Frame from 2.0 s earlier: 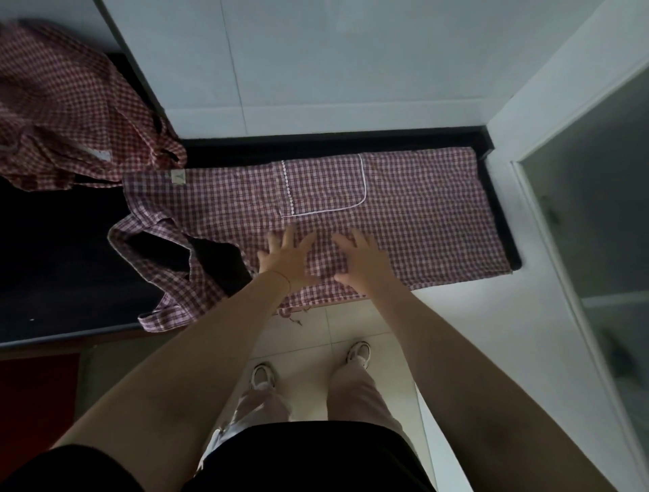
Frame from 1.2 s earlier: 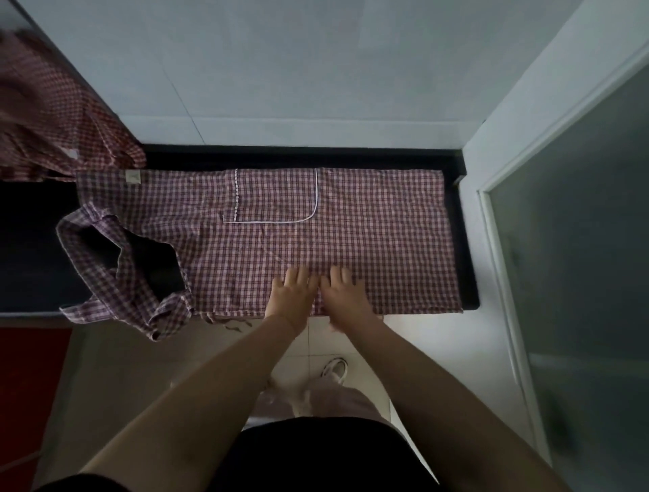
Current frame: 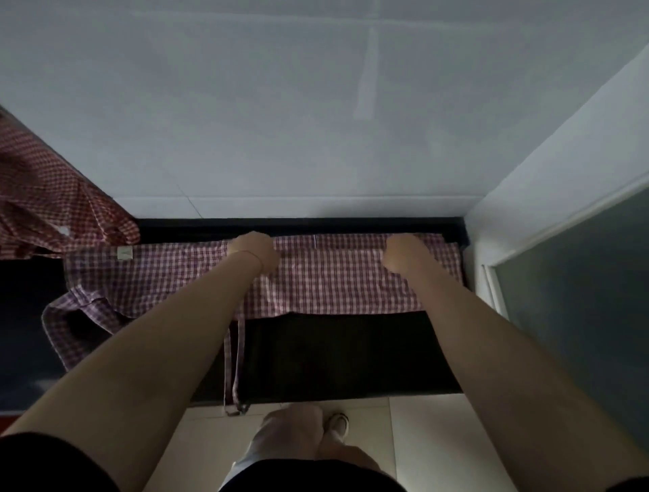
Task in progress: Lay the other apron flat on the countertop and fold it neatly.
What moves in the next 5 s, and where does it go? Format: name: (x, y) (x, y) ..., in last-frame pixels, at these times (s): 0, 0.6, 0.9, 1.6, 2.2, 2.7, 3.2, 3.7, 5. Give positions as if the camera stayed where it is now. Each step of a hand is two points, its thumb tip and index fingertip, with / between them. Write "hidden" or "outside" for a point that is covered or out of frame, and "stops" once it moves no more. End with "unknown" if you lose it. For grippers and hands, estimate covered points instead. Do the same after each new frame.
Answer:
purple-pink plaid apron with white-trimmed pocket: (284, 278) (287, 305) (281, 301) (269, 298) (273, 304) (273, 304) (287, 307) (276, 309) (277, 316)
left hand: (274, 250)/(262, 259) (280, 269)/(271, 266) (316, 268)/(309, 263) (321, 272)/(322, 260) (362, 306)/(354, 274) (329, 315)/(329, 288) (235, 315)/(229, 280) (165, 258)/(173, 238) (251, 272)/(250, 266)
right hand: (386, 253)/(390, 262) (371, 271)/(378, 272) (407, 271)/(411, 272) (407, 256)/(410, 243) (420, 288)/(433, 266) (398, 309)/(405, 286) (291, 307)/(297, 292) (279, 314)/(291, 291) (300, 278)/(299, 266)

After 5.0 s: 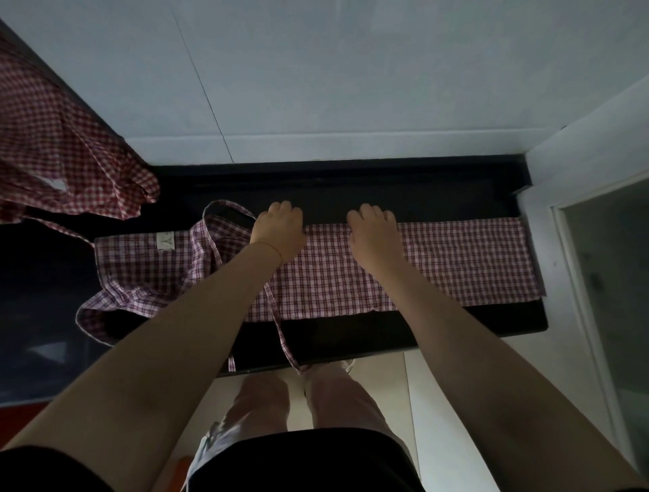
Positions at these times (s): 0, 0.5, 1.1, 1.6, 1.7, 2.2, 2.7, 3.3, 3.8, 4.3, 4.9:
purple-pink plaid apron with white-trimmed pocket: (312, 272) (319, 268) (322, 260) (318, 264) (313, 262) (317, 264) (317, 269) (316, 263) (318, 262) (339, 254) (335, 256)
left hand: (299, 228)/(293, 220) (317, 265)/(314, 234) (263, 268)/(265, 234) (254, 274)/(263, 233) (257, 270)/(263, 231) (268, 250)/(267, 236) (261, 249)/(265, 228) (275, 248)/(270, 252) (259, 247)/(262, 229) (154, 291)/(156, 285) (148, 261)/(152, 264)
right hand: (354, 232)/(351, 218) (345, 267)/(349, 240) (259, 287)/(278, 285) (347, 249)/(349, 249) (379, 234)/(383, 241) (336, 191)/(328, 188) (258, 208)/(263, 210) (402, 166)/(393, 175) (321, 215)/(328, 204) (267, 303)/(291, 249) (274, 300)/(302, 247)

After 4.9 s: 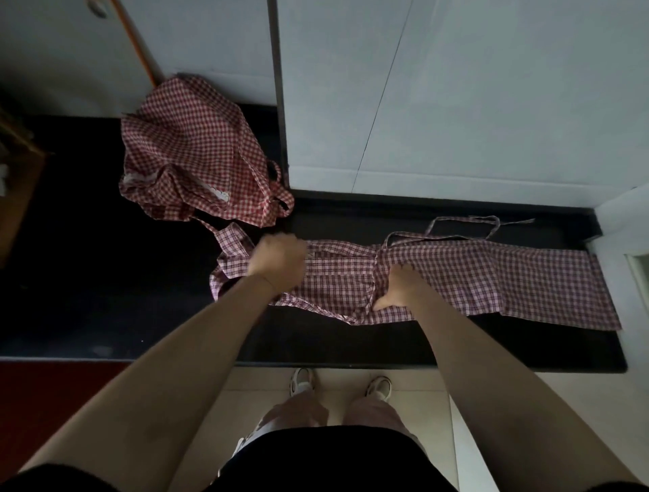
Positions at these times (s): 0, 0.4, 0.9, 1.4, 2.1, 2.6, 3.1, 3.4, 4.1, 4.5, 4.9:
purple-pink plaid apron with white-trimmed pocket: (416, 280) (410, 280) (403, 282) (411, 282) (375, 283) (378, 280) (381, 287) (379, 291) (415, 291) stops
left hand: (296, 257)/(295, 260) (276, 283)/(266, 267) (365, 311)/(364, 260) (283, 258)/(272, 256) (186, 257)/(173, 247) (279, 236)/(292, 219) (284, 247)/(270, 258) (267, 260)/(249, 266) (293, 259)/(291, 262) (263, 261)/(252, 273) (248, 253)/(239, 234)
right hand: (371, 308)/(394, 267) (359, 291)/(388, 254) (408, 291)/(431, 261) (370, 256)/(369, 250) (299, 248)/(307, 254) (302, 239)/(301, 235) (301, 248)/(301, 256) (336, 242)/(334, 241) (384, 303)/(410, 267) (385, 302)/(412, 266) (381, 268)/(387, 256)

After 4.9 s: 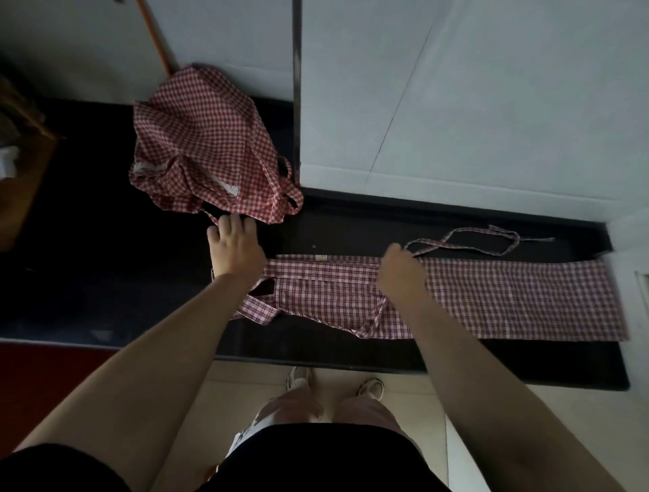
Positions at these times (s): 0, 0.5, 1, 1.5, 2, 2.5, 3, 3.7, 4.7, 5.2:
purple-pink plaid apron with white-trimmed pocket: (418, 298) (414, 301) (413, 299) (412, 301) (411, 301) (408, 300) (406, 300) (404, 302) (440, 301) (498, 299)
left hand: (254, 249)/(245, 229) (234, 265)/(221, 247) (264, 268)/(269, 270) (272, 301)/(255, 290) (183, 268)/(188, 272) (211, 268)/(214, 273) (223, 271)/(221, 264) (255, 244)/(256, 243) (275, 262)/(291, 271) (382, 272)/(380, 257)
right hand: (386, 271)/(393, 260) (300, 288)/(306, 261) (260, 251)/(287, 259) (265, 260)/(289, 259) (276, 273)/(280, 261) (279, 289)/(261, 265) (282, 298)/(257, 271) (223, 277)/(254, 263) (317, 275)/(321, 264) (444, 288)/(441, 288)

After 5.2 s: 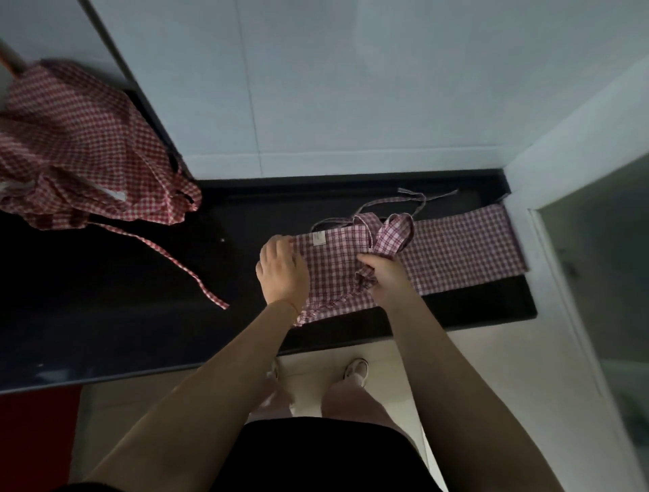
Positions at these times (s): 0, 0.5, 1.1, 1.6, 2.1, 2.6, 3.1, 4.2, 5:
purple-pink plaid apron with white-trimmed pocket: (406, 259) (404, 259) (398, 259) (398, 260) (398, 260) (398, 261) (402, 259) (387, 262) (394, 265)
left hand: (292, 253)/(290, 239) (329, 275)/(314, 248) (367, 271)/(334, 239) (374, 278)/(333, 239) (373, 277)/(334, 238) (372, 279)/(334, 240) (372, 264)/(357, 232) (432, 268)/(414, 234) (412, 264)/(412, 254)
right hand: (356, 258)/(358, 258) (423, 247)/(422, 250) (394, 233)/(407, 247) (426, 262)/(419, 246) (432, 228)/(428, 212) (389, 232)/(402, 234) (400, 230)/(401, 221) (487, 233)/(499, 239) (500, 232)/(495, 242)

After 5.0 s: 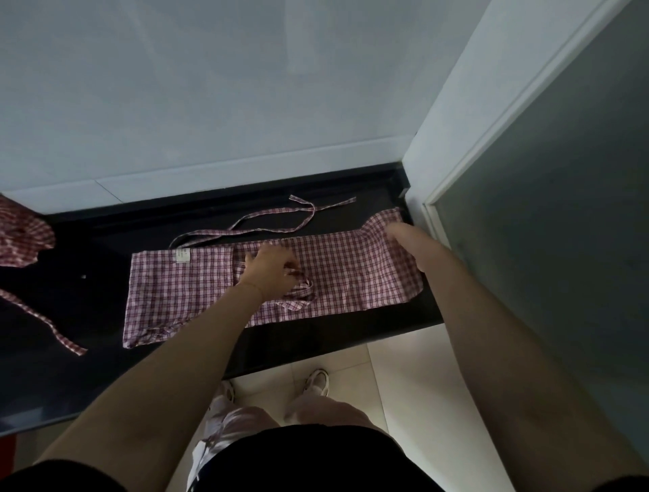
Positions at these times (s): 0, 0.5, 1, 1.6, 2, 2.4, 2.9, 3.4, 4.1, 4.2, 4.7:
purple-pink plaid apron with white-trimmed pocket: (274, 281) (272, 276) (220, 279) (203, 288) (194, 289) (206, 291) (209, 290) (189, 287) (154, 297) (143, 298) (140, 299)
left hand: (294, 278)/(297, 266) (283, 256)/(282, 239) (149, 287)/(154, 288) (144, 288)/(151, 294) (192, 294)/(195, 263) (199, 295)/(186, 260) (213, 315)/(195, 257) (221, 319)/(208, 257) (114, 299)/(122, 277) (88, 290)/(95, 271) (149, 304)/(146, 266)
right hand: (386, 232)/(391, 242) (376, 205)/(376, 209) (165, 258)/(174, 262) (138, 302)/(142, 303) (228, 253)/(224, 240) (246, 273)/(258, 244) (250, 278)/(300, 264) (213, 270)/(228, 264) (109, 313)/(138, 293) (121, 312)/(134, 300) (149, 279)/(158, 256)

